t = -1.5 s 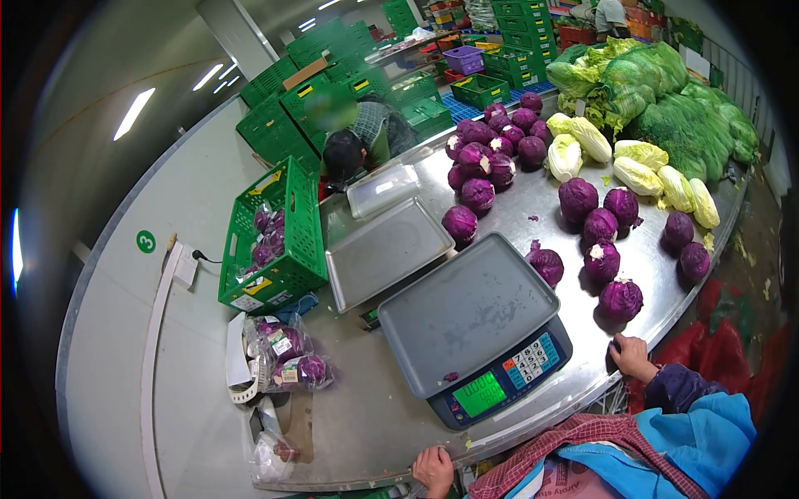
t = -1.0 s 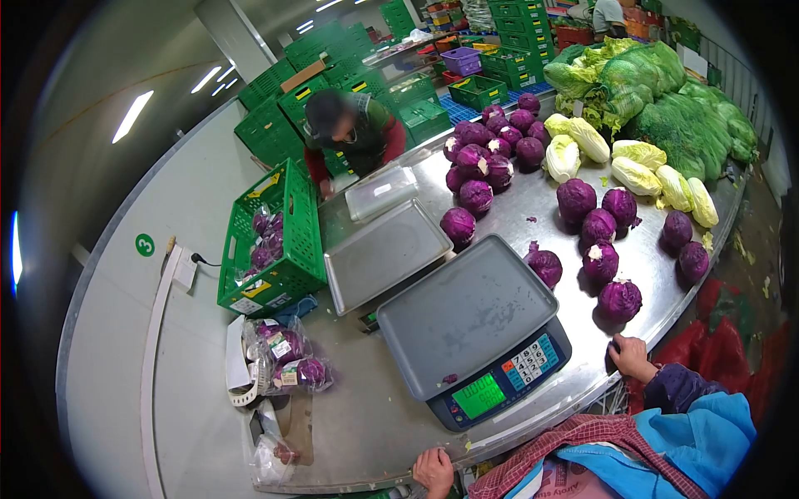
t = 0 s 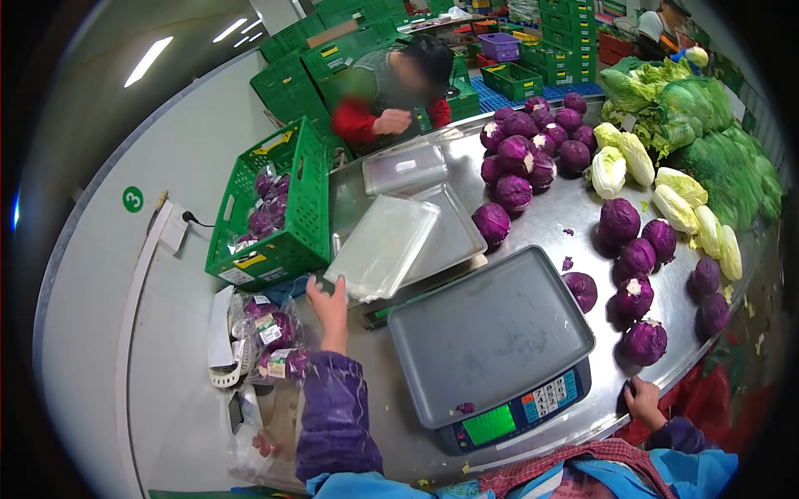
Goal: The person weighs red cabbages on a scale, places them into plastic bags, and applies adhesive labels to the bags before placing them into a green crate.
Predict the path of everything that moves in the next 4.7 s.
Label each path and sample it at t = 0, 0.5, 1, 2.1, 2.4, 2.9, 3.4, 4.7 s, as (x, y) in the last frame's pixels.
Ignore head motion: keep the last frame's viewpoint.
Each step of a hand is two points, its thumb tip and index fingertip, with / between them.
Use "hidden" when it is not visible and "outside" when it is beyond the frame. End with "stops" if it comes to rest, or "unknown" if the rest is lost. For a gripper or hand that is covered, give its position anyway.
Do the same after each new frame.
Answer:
stack of clear plastic bags: (382, 247) (388, 250) (374, 234) (431, 482) (364, 447) stops
sheet of green and white labels: hidden hidden hidden (411, 298) (411, 298) (411, 298) (383, 299) (346, 473)
left hand: (343, 276)/(318, 271) (357, 256)/(344, 251) (334, 249)/(323, 232) outside/(357, 490) (331, 486)/(332, 474) (341, 479)/(326, 468) (332, 487)/(309, 472) outside/(301, 490)
right hand: (627, 391)/(633, 388) (626, 398)/(631, 392) (627, 392)/(632, 389) (482, 478)/(476, 467) (393, 454)/(394, 441) (381, 455)/(385, 428) (418, 336)/(411, 321) (388, 470)/(391, 423)

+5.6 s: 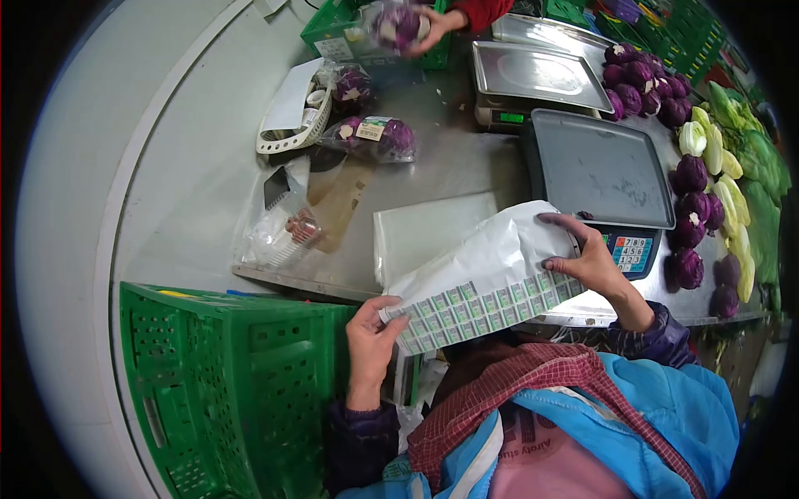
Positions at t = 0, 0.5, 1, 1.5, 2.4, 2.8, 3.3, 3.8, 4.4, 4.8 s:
sheet of green and white labels: (481, 279) (484, 298) (485, 312) (475, 312) (500, 296) (530, 275) (605, 170) (588, 151) stops
bunch of small green adhesive labels: hidden hidden hidden hidden hidden hidden (652, 211) (513, 253) (482, 213) (475, 213)
left hand: (406, 317)/(398, 300) (399, 310)/(394, 305) (393, 296)/(394, 293) (424, 300)/(419, 291) (465, 260)/(460, 256) (513, 224)/(507, 220) (576, 127)/(570, 127) (413, 235)/(407, 222) (407, 252)/(402, 249) (370, 175)/(366, 173)
right hand: (547, 269)/(543, 220) (552, 268)/(556, 253) (564, 305)/(568, 295) (553, 291)/(552, 279) (484, 258)/(489, 247) (529, 230)/(539, 223) (654, 188)/(643, 199) (510, 238)/(511, 244) (472, 201)/(481, 204) (469, 200)/(468, 203)

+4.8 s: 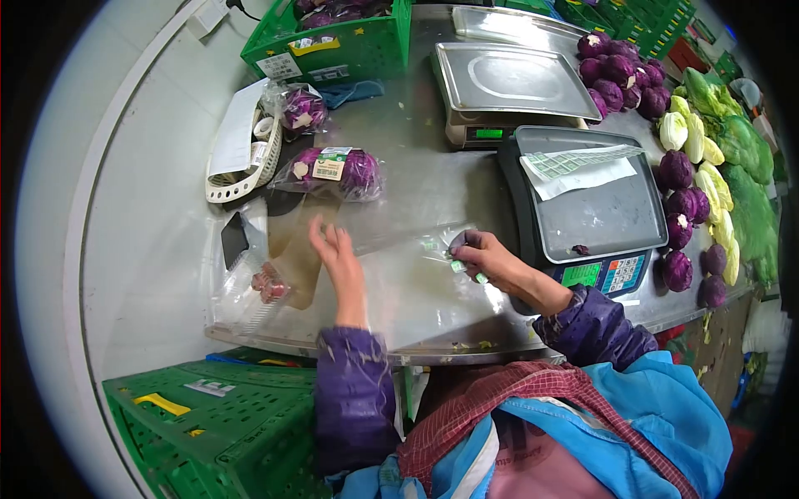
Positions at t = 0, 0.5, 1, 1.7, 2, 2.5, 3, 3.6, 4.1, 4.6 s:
bunch of small green adhesive labels: (462, 264) (471, 311) (452, 266) (482, 256) (488, 256) (497, 256) (448, 256) (443, 265) hidden hidden
clear plastic bag: (399, 256) (410, 226) (410, 226) hidden hidden hidden hidden hidden hidden hidden
left hand: (336, 231)/(331, 227) (418, 255)/(398, 218) (399, 279)/(379, 249) (343, 206)/(341, 205) (406, 309)/(399, 294) (372, 240)/(369, 247) (425, 267)/(424, 263) (439, 280)/(434, 274) (394, 317)/(390, 310) (334, 182)/(326, 183)
right hand: (454, 251)/(452, 252) (458, 299)/(456, 297) (443, 252)/(444, 250) (462, 236)/(464, 237) (436, 255)/(446, 245) (481, 210)/(480, 228) (431, 234)/(434, 233) (449, 259)/(457, 258) (444, 253)/(461, 246) (598, 228)/(598, 229)

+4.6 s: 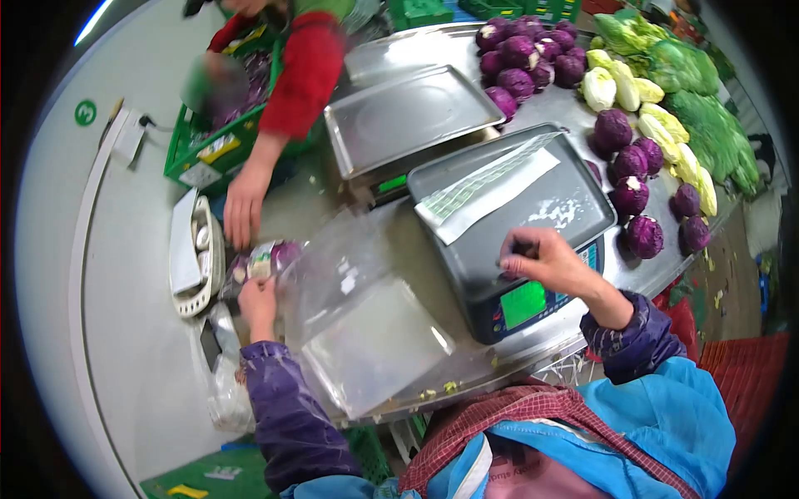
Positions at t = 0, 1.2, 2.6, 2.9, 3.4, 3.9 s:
sheet of green and white labels: (489, 187) (509, 268) (495, 222) stops
clear plastic bag: hidden hidden hidden (372, 342) (302, 295) (320, 280)
left hand: (267, 280)/(262, 281) (454, 251)/(453, 238) (365, 380)/(355, 373) (363, 373)/(354, 370) (260, 337)/(261, 333) (355, 368)/(352, 367)
right hand: (502, 261)/(507, 258) (481, 238)/(478, 212) (381, 314)/(397, 304) (396, 310)/(402, 308) (385, 312)/(389, 300) (396, 317)/(401, 303)

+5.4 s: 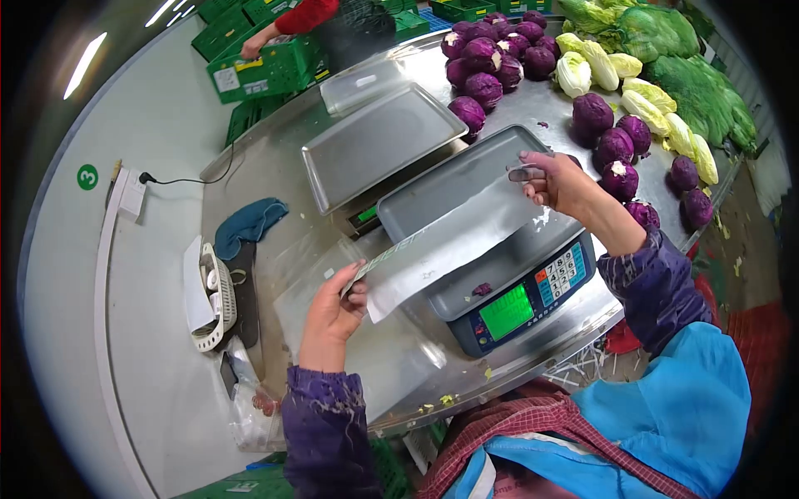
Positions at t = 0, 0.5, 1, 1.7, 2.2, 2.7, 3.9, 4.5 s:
sheet of green and white labels: (447, 243) (448, 248) (452, 254) (464, 284) (460, 313) (470, 317) (483, 333) (502, 327)
left hand: (353, 266)/(361, 261) (360, 267)/(367, 265) (369, 279)/(372, 270) (374, 314)/(364, 297) (352, 317)/(356, 321) (470, 330)/(458, 309) (490, 312)/(485, 306) (531, 307)/(518, 269)
right hand: (524, 159)/(516, 165) (531, 162)/(523, 170) (541, 168)/(532, 184) (549, 257)/(541, 230) (557, 277)/(568, 268) (531, 297)/(536, 286) (562, 299)/(557, 274) (545, 302)/(547, 280)

